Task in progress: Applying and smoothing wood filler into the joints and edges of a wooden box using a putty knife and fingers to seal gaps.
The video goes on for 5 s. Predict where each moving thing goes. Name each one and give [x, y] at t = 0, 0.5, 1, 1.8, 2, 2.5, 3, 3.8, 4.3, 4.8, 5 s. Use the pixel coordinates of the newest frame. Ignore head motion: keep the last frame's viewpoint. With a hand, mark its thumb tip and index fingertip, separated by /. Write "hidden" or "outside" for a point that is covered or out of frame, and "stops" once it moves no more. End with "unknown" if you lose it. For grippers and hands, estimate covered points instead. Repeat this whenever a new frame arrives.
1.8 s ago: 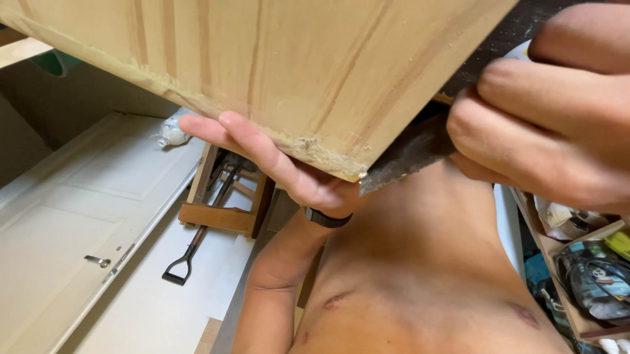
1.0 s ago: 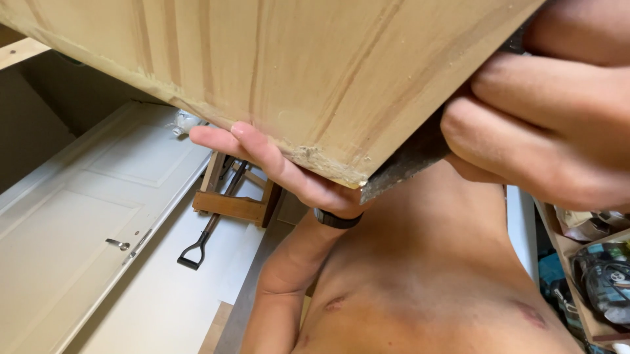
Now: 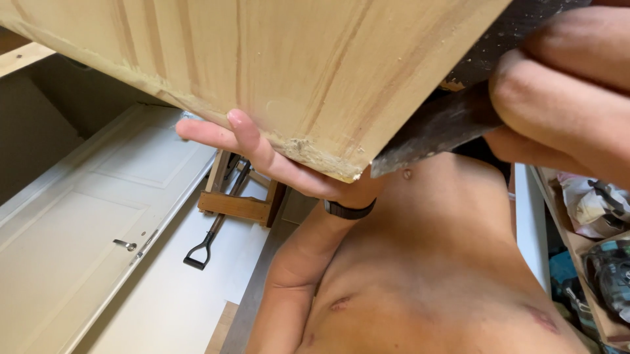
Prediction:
metal putty knife: [443, 128] [441, 149] [395, 206] [373, 216] [367, 212] [377, 208] [367, 206] [372, 206] [360, 204] stops
left hand: outside [377, 177]/[231, 170] [369, 202]/[318, 188] [387, 182]/[355, 119] [392, 184]/[357, 118] [414, 213]/[374, 129] [423, 193]/[395, 133] [431, 190]/[404, 136] [433, 208]/[422, 156] [436, 193]/[410, 147] [441, 195]/[420, 146]
right hand: [492, 105]/[491, 76] [450, 172]/[467, 123] [391, 237]/[389, 168] [362, 241]/[368, 181] [360, 242]/[365, 180] [368, 237]/[373, 179] [360, 230]/[361, 172] [372, 232]/[359, 171] [356, 230]/[356, 176] [346, 227]/[352, 171] [350, 231]/[350, 173]

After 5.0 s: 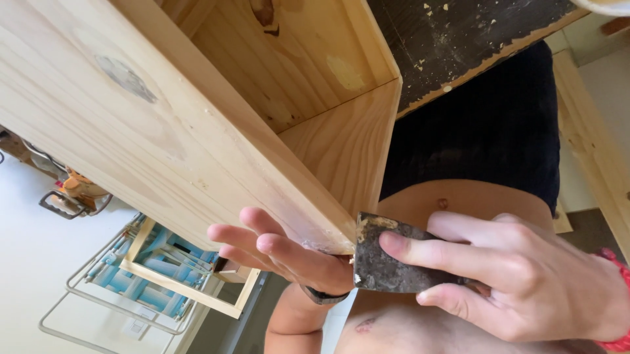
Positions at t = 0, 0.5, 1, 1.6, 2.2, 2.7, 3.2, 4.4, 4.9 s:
metal putty knife: [415, 260] [425, 259] [423, 260] [425, 263] [439, 250] [430, 238] [454, 265] [441, 251] [452, 275]
left hand: [360, 250]/[267, 243] [368, 262]/[268, 246] [349, 248]/[270, 240] [359, 250]/[265, 239] [388, 271]/[275, 249] [371, 273]/[296, 254] [404, 293]/[304, 237] [395, 287]/[313, 222] [408, 300]/[315, 225]
right hand: [430, 295]/[388, 237] [438, 295]/[399, 239] [435, 294]/[390, 236] [438, 295]/[392, 237] [455, 281]/[415, 233] [436, 262]/[403, 227] [455, 292]/[435, 256] [442, 278]/[423, 240] [452, 300]/[435, 258]

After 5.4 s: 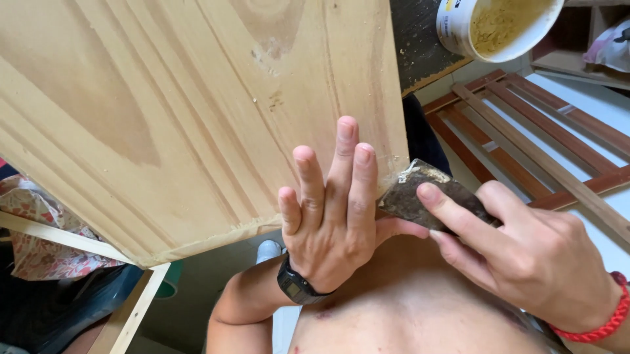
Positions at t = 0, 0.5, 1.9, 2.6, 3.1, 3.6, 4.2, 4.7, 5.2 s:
metal putty knife: [435, 201] [438, 204] [434, 190] [428, 192] [434, 188] [427, 189] [428, 193] [412, 178] [428, 185]
left hand: [434, 238]/[365, 148] [438, 239]/[370, 145] [452, 235]/[354, 147] [458, 222]/[352, 150] [464, 210]/[351, 141] [474, 198]/[359, 147] [471, 200]/[358, 148] [431, 201]/[349, 159] [449, 203]/[352, 155]
right hand: [439, 231]/[427, 189] [439, 232]/[430, 196] [446, 218]/[424, 176] [439, 211]/[418, 178] [441, 207]/[418, 172] [429, 212]/[418, 170] [431, 210]/[422, 180] [415, 201]/[406, 175] [434, 205]/[421, 178]

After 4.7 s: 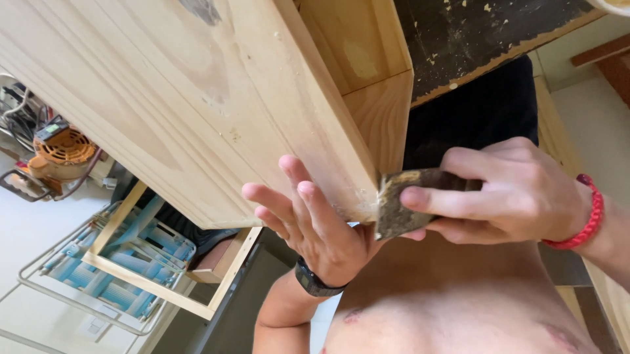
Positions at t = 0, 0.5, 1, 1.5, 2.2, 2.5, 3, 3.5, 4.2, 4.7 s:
metal putty knife: [423, 200] [443, 211] [434, 220] [455, 233] [462, 231] [441, 217] [463, 211] [516, 158] [425, 180] [437, 174]
left hand: [420, 238]/[304, 192] [436, 247]/[299, 191] [426, 257]/[317, 186] [440, 274]/[329, 181] [442, 276]/[338, 177] [436, 273]/[329, 176] [441, 242]/[331, 174] [433, 211]/[313, 171] [446, 209]/[330, 145] [472, 178]/[328, 140]
right hand: [428, 224]/[408, 198] [451, 234]/[429, 204] [446, 242]/[418, 210] [460, 258]/[445, 220] [463, 264]/[452, 215] [446, 253]/[427, 198] [466, 238]/[448, 192] [530, 190]/[499, 138] [449, 205]/[410, 181] [467, 200]/[420, 172]

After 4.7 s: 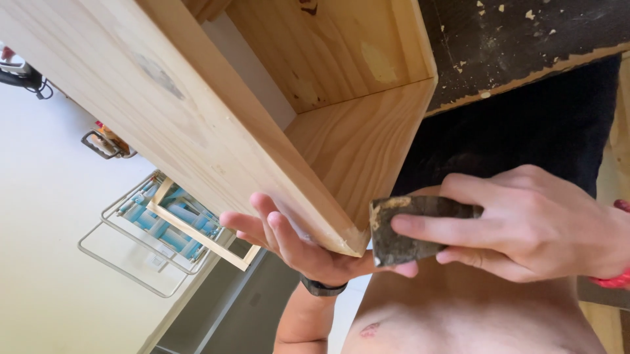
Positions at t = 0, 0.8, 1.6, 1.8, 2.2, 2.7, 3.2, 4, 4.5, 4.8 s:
metal putty knife: [418, 226] [406, 251] [418, 237] [402, 234] [419, 226] [412, 232] [441, 221] [399, 261] [359, 257] [394, 239]
left hand: [410, 275]/[277, 227] [367, 270]/[267, 218] [351, 261]/[272, 215] [358, 264]/[269, 218] [385, 264]/[270, 216] [377, 265]/[266, 216] [397, 250]/[336, 257] [402, 290]/[280, 220] [366, 305]/[284, 225] [369, 301]/[262, 222]
right hand: [445, 257]/[401, 224] [438, 280]/[386, 250] [448, 263]/[393, 230] [435, 257]/[381, 229] [459, 249]/[391, 220] [448, 242]/[376, 229] [474, 237]/[411, 205] [451, 306]/[408, 254] [378, 296]/[371, 240] [439, 207]/[398, 217]

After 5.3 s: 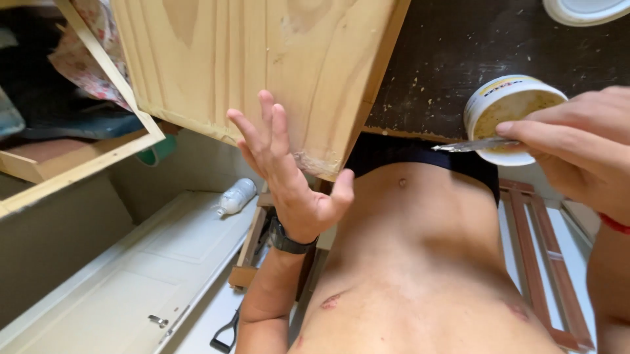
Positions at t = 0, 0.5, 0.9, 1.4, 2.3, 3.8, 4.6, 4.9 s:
metal putty knife: [482, 145] [529, 165] [528, 172] [508, 174] [499, 171] [493, 169] [489, 177] [465, 181]
left hand: [347, 176]/[277, 110] [346, 168]/[296, 113] [355, 168]/[301, 116] [344, 174]/[296, 116] [341, 169]/[289, 119] [333, 165]/[283, 111] [337, 176]/[283, 123] [352, 174]/[277, 127]
right hand: [524, 136]/[500, 127] [569, 164]/[549, 152] [561, 174]/[547, 161] [540, 174]/[524, 162] [529, 170]/[512, 158] [523, 165]/[506, 156] [518, 172]/[502, 161] [489, 179]/[477, 167]

